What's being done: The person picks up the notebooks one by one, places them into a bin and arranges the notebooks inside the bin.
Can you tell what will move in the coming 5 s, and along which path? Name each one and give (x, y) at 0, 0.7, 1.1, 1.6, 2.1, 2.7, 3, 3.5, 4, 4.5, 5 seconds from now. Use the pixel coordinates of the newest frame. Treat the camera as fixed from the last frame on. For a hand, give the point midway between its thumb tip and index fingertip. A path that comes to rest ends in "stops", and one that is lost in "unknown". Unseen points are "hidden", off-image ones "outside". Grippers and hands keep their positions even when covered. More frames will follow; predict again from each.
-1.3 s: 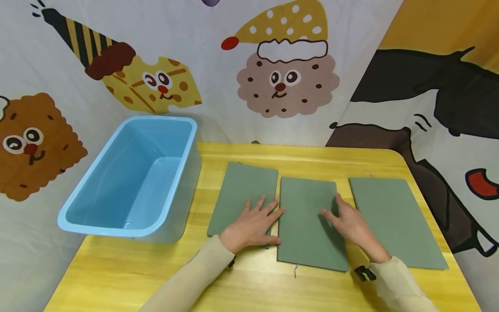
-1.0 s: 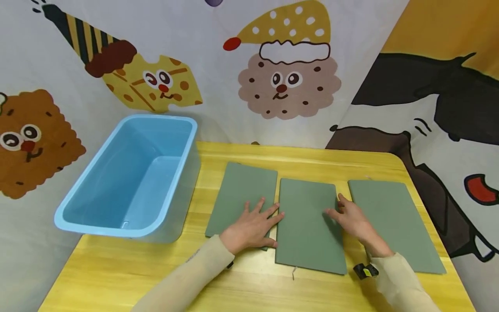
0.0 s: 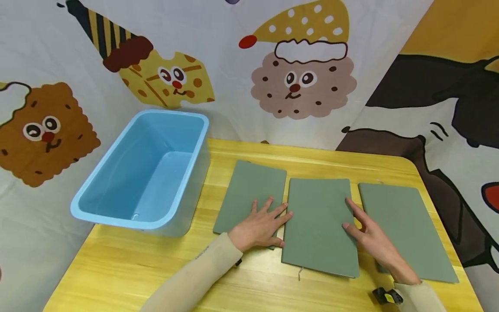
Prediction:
green notebook with ribbon bookmark: (320, 224) (324, 222) (326, 216) (328, 208) (325, 203) (319, 199) (311, 195) (285, 178) (232, 165) (187, 159) (169, 158)
light blue plastic bin: (146, 172) (146, 172) (146, 172) (146, 172) (146, 172) (146, 175) (149, 174) (162, 174) stops
left hand: (291, 230) (285, 209) (260, 184) (181, 165) (90, 150) (106, 166) (111, 167) (125, 166) (124, 164) (121, 163) (119, 161)
right hand: (347, 210) (354, 205) (359, 201) (363, 193) (360, 189) (356, 185) (350, 180) (327, 162) (275, 146) (227, 138) (196, 134)

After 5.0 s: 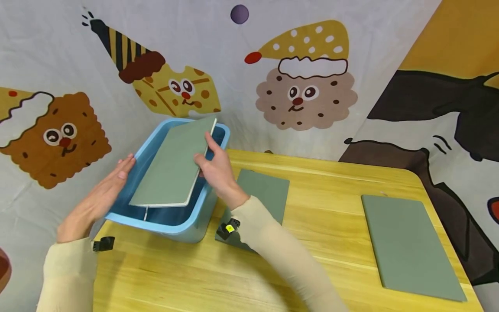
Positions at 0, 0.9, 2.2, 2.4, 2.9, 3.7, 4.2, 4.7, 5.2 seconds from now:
green notebook with ribbon bookmark: (175, 163) (182, 194) stops
right hand: (202, 142) (186, 151) (349, 196) (371, 204) (404, 222) (418, 228) (420, 229) (425, 226) (435, 224)

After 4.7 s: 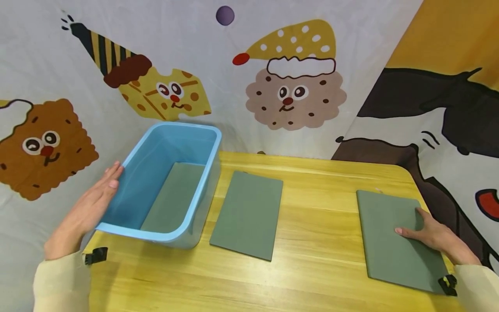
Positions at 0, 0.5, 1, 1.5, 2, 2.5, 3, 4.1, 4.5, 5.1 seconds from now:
green notebook: (399, 240) (402, 242) (397, 245) (383, 240) (356, 219) (323, 207) (295, 201) (227, 184) (200, 181) (176, 180)
right hand: (415, 219) (425, 217) (422, 218) (416, 212) (396, 195) (363, 182) (334, 175) (269, 155) (241, 152) (211, 151)

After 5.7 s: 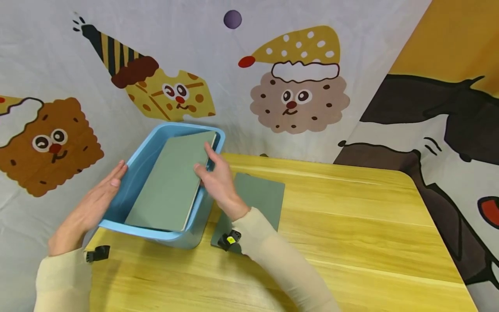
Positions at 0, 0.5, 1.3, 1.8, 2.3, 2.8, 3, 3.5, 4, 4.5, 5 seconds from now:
green notebook: (173, 181) (168, 184) (174, 195) stops
thin green notebook: (257, 203) (257, 203) (257, 203) (257, 203) (247, 216) (233, 214) (232, 213) (234, 214) (233, 216) (234, 218) (248, 209)
right hand: (201, 152) (189, 155) (213, 167) (263, 185) (285, 195) (271, 191) (271, 191) (262, 203) (259, 206) (258, 211) (276, 202)

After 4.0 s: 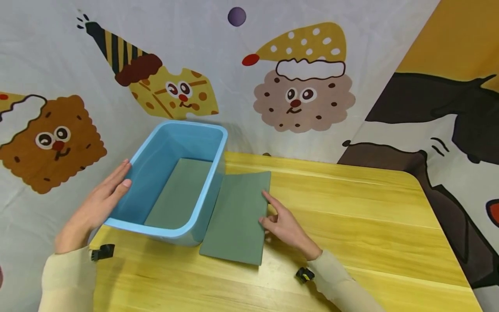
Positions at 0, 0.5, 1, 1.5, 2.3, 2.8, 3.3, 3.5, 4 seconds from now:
thin green notebook: (237, 217) (238, 219) (253, 210) (262, 202) hidden hidden (195, 165) (186, 164) (168, 175)
right hand: (261, 206) (261, 211) (279, 202) (293, 194) (291, 173) (261, 161) (225, 154) (213, 152) (188, 158)

